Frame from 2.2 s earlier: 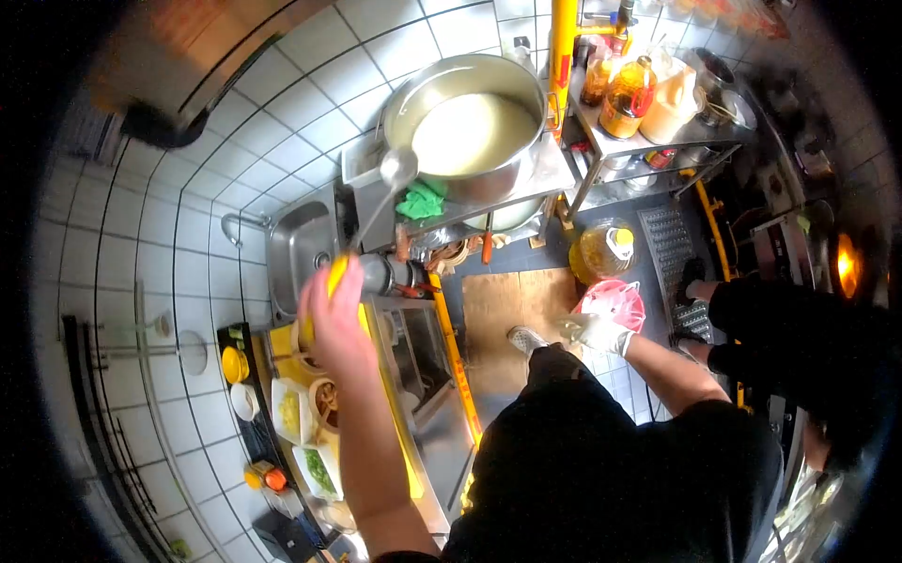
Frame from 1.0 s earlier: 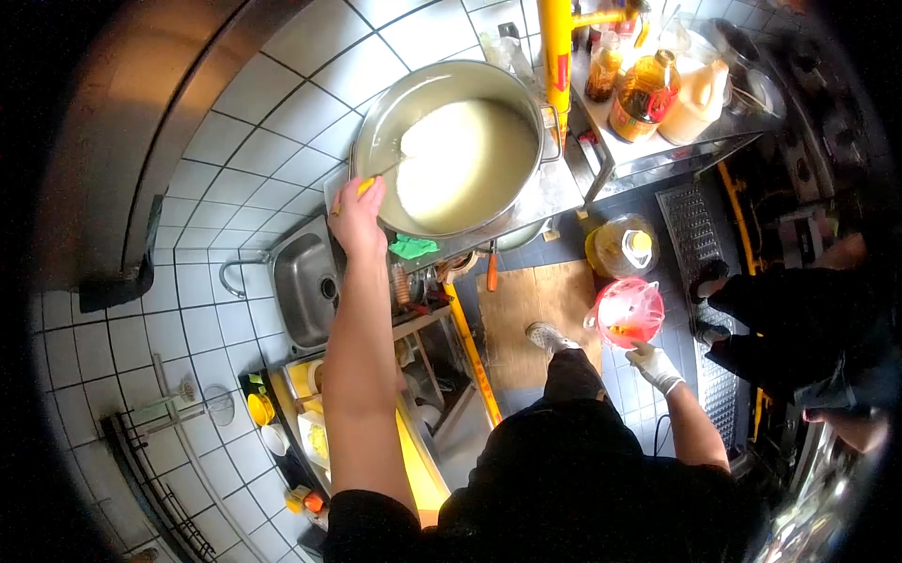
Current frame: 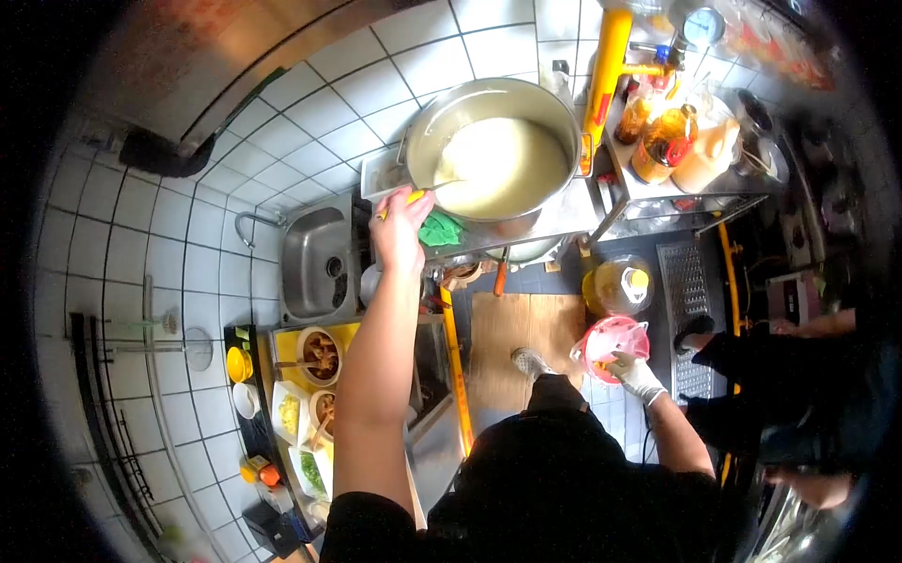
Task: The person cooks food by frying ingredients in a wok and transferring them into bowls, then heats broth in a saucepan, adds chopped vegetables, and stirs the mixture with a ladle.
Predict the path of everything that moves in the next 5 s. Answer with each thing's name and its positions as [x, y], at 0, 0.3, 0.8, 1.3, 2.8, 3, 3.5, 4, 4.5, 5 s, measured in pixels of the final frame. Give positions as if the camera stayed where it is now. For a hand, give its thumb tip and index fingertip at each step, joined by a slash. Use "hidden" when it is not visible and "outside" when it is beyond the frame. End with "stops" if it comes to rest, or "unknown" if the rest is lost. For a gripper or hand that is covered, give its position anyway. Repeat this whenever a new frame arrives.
metal ladle with yellow handle: [430, 189] [321, 254] outside outside outside outside outside outside outside outside
left hand: [400, 192]/[406, 189] [283, 289]/[293, 276] outside outside outside outside outside outside outside outside
right hand: [609, 366]/[611, 356] [590, 358]/[587, 348] [488, 386]/[488, 369] [454, 479]/[446, 463] [373, 499]/[370, 488] [375, 502]/[372, 490] [381, 514]/[379, 503] [380, 521]/[377, 506] [384, 523]/[379, 511] outside

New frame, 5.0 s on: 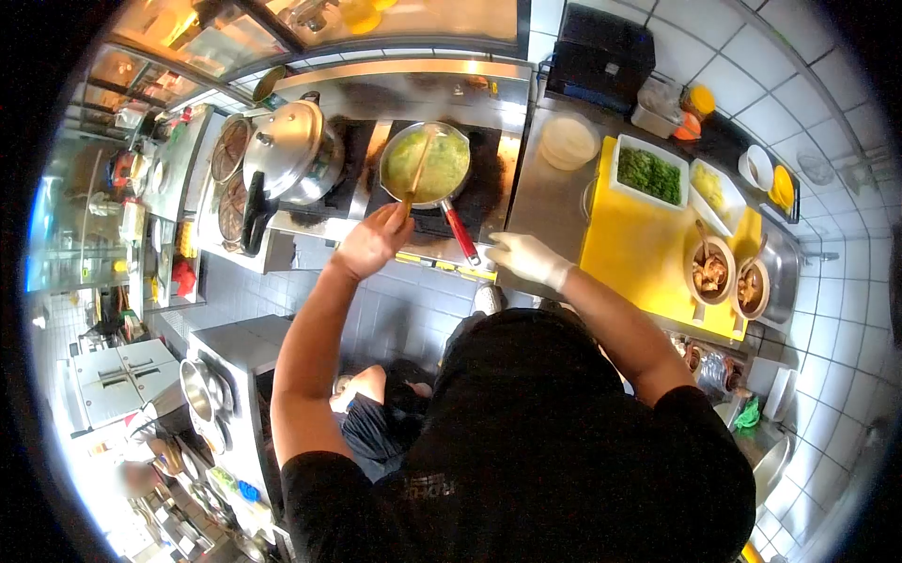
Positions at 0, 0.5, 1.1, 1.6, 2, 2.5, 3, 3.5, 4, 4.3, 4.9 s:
metal ladle with yellow handle: [413, 187] [388, 211] [420, 185] [411, 217] [430, 201] [426, 211] [435, 213] [447, 194] [417, 200] [392, 209] [408, 225]
clay bowl of meat with handle: [710, 270] [710, 270] [710, 270] [710, 270] [710, 270] [710, 270] [710, 270] [705, 274] [670, 266] stops
left hand: [400, 236]/[408, 217] [392, 249]/[393, 239] [437, 220]/[437, 202] [399, 264]/[411, 245] [423, 240]/[429, 224] [427, 242]/[431, 234] [440, 251]/[443, 237] [451, 230]/[457, 214] [393, 217]/[398, 210] [359, 231]/[367, 224] [413, 280]/[419, 262]
right hand: [489, 251]/[496, 242] [457, 249]/[467, 254] [462, 253]/[465, 256] [462, 253]/[469, 258] [461, 252]/[465, 255] [461, 255]/[467, 258] [679, 272]/[694, 266] [683, 300]/[678, 304] [641, 291]/[636, 292] [628, 311]/[622, 318] [556, 297]/[557, 288]

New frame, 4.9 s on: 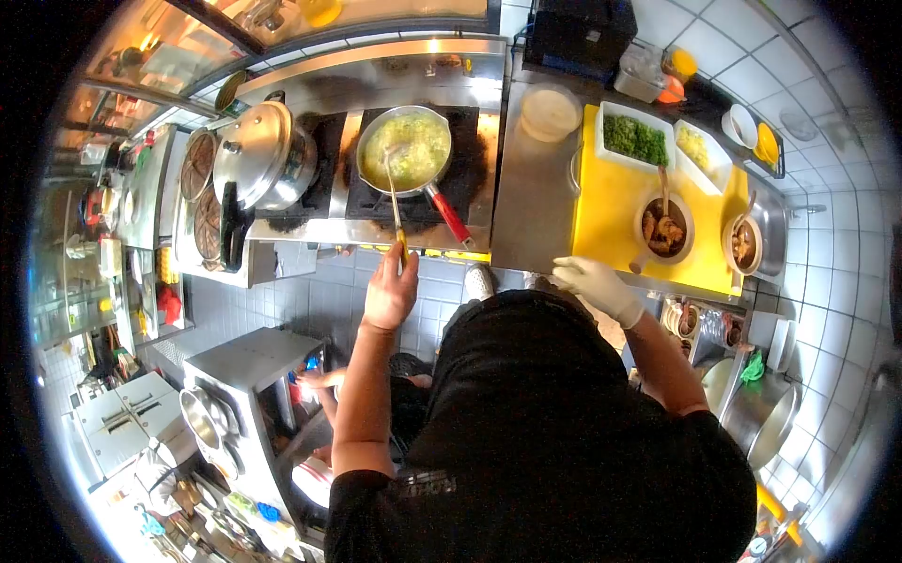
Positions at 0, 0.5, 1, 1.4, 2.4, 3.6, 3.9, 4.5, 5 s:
metal ladle with yellow handle: [396, 215] [411, 219] [400, 190] [707, 303] [699, 410] [727, 381] [720, 326] [425, 186] [415, 181]
left hand: [408, 273]/[413, 253] [437, 285]/[430, 272] [447, 273]/[443, 246] [730, 342]/[728, 333] [706, 424]/[708, 424] [748, 389]/[746, 387] [749, 347]/[750, 343] [438, 230]/[440, 219] [438, 223]/[437, 205]
right hand: [560, 273]/[558, 263] [514, 298]/[521, 280] [599, 332]/[599, 316] [671, 401]/[664, 395] [639, 470]/[629, 467] [669, 440]/[664, 435] [682, 413]/[679, 405] [645, 342]/[646, 332] [608, 322]/[609, 308]

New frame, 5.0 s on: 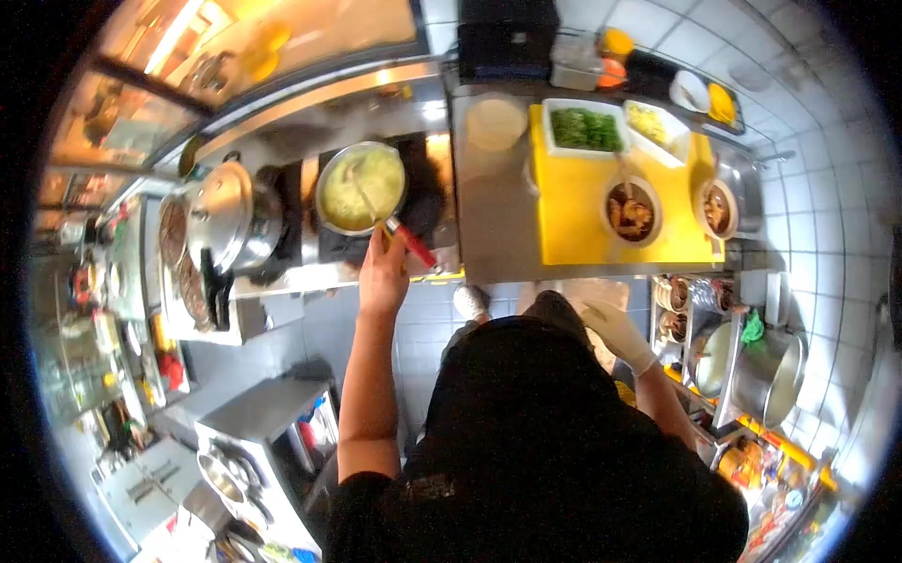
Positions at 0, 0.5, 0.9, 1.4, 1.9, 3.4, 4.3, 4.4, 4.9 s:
steel container with plastic bag: [575, 63] [575, 63] [577, 58] [595, 143] [525, 226] [537, 264] [580, 248] [576, 248] [579, 261]
left hand: [401, 255]/[397, 239] [528, 184]/[510, 154] [567, 66]/[566, 75] [563, 141]/[564, 146] [475, 231]/[481, 231] [496, 253]/[493, 246] [264, 287]/[266, 295] [265, 280]/[269, 291] [258, 290]/[258, 302]
right hand: [586, 319]/[586, 303] [645, 274]/[637, 264] [696, 255]/[687, 247] [680, 172]/[674, 146] [578, 159]/[568, 151] [550, 224]/[538, 229] [591, 261]/[592, 247] [585, 263]/[587, 247] [616, 249]/[589, 260]

